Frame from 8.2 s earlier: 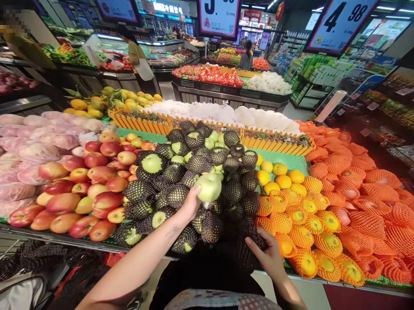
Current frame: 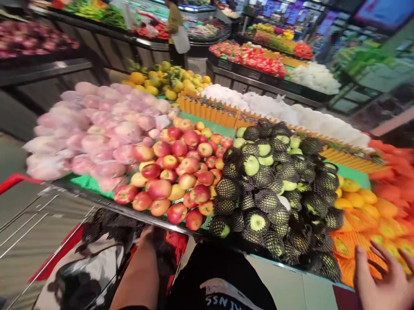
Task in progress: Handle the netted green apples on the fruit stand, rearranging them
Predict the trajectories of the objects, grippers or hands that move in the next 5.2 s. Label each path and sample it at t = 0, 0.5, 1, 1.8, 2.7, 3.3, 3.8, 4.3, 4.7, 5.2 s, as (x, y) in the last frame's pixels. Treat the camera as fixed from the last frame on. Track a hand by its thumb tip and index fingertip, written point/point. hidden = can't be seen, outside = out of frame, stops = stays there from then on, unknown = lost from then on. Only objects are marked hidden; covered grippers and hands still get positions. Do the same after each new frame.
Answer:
green apple: (292, 186) (292, 186) (292, 186) (292, 186) (292, 186) (292, 186) (292, 186) (296, 186) (301, 186) (333, 214)
black foam net sleeve: hidden hidden (161, 222) (289, 262) (351, 276) (370, 283) (391, 293) (407, 307) (397, 301) (388, 278)

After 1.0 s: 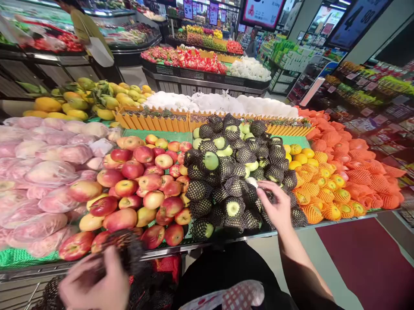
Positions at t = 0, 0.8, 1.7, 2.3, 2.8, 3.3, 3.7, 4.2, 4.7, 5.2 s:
green apple: (254, 165) (254, 165) (254, 165) (254, 165) (254, 165) (257, 164) (260, 162) (282, 175) (309, 192) (317, 203)
black foam net sleeve: (122, 254) (254, 227) (300, 214) (313, 212) (327, 213) (339, 216) (334, 216) (323, 203) (327, 212) (321, 205)
left hand: (138, 236)/(117, 254) (257, 240)/(252, 223) (284, 222)/(291, 211) (300, 211)/(298, 210) (309, 194)/(304, 197) (259, 166)/(263, 165) (261, 168)/(266, 160) (283, 165)/(285, 169) (316, 189)/(305, 185) (328, 210)/(306, 195)
right hand: (257, 192)/(255, 188) (262, 222)/(265, 226) (319, 220)/(311, 197) (326, 203)/(318, 193) (335, 207)/(323, 205) (346, 209)/(335, 206) (340, 207)/(331, 206) (333, 210)/(315, 194) (323, 205)/(319, 204) (328, 189)/(322, 194)

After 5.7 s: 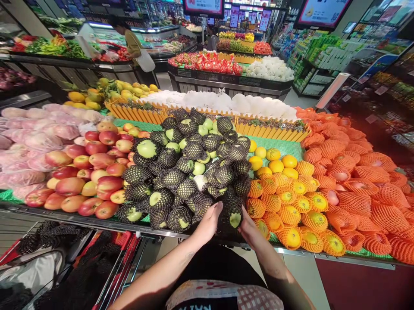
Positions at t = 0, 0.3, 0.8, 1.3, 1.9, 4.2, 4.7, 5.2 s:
green apple: (231, 216) (232, 219) (241, 230) (216, 190) (205, 186) hidden hidden hidden
black foam net sleeve: (229, 216) (231, 220) (237, 230) (215, 191) (206, 187) hidden hidden hidden
black foam net sleeve: hidden hidden hidden hidden hidden hidden (20, 206) (115, 228)
left hand: (222, 200)/(228, 207) (224, 203)/(221, 217) (235, 240)/(244, 211) (219, 204)/(211, 182) (207, 189)/(194, 172) unknown
right hand: (240, 216)/(231, 202) (238, 217)/(233, 206) (240, 230)/(241, 210) (238, 226)/(239, 202) (228, 210)/(226, 199) (142, 191)/(149, 192) (99, 218)/(107, 214) (123, 224)/(135, 217)

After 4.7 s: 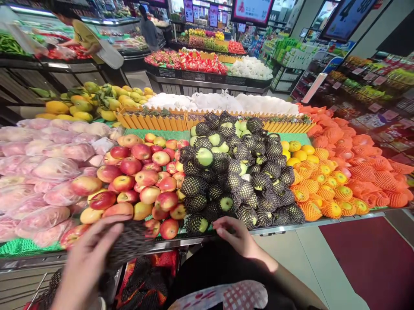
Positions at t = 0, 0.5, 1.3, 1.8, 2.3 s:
black foam net sleeve: (128, 241) (238, 235) (287, 235) (320, 215) (330, 217)
left hand: (123, 223)/(126, 220) (225, 223)/(230, 224) (279, 224)/(288, 225) (269, 170)/(266, 163) (264, 159)/(252, 148)
right hand: (218, 230)/(213, 226) (248, 228)/(246, 221) (295, 228)/(276, 219) (323, 209)/(318, 214) (335, 211)/(327, 211)

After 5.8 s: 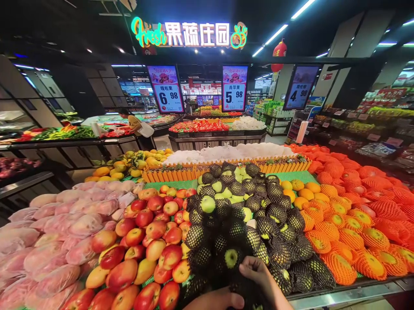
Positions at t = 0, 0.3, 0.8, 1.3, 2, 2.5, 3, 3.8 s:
green apple: (251, 301) (249, 297) (242, 282) (243, 280) (242, 278) (245, 288) (274, 272) (268, 201)
black foam net sleeve: (248, 293) (244, 290) (238, 278) (238, 276) (239, 275) (244, 288) (275, 272) (268, 202)

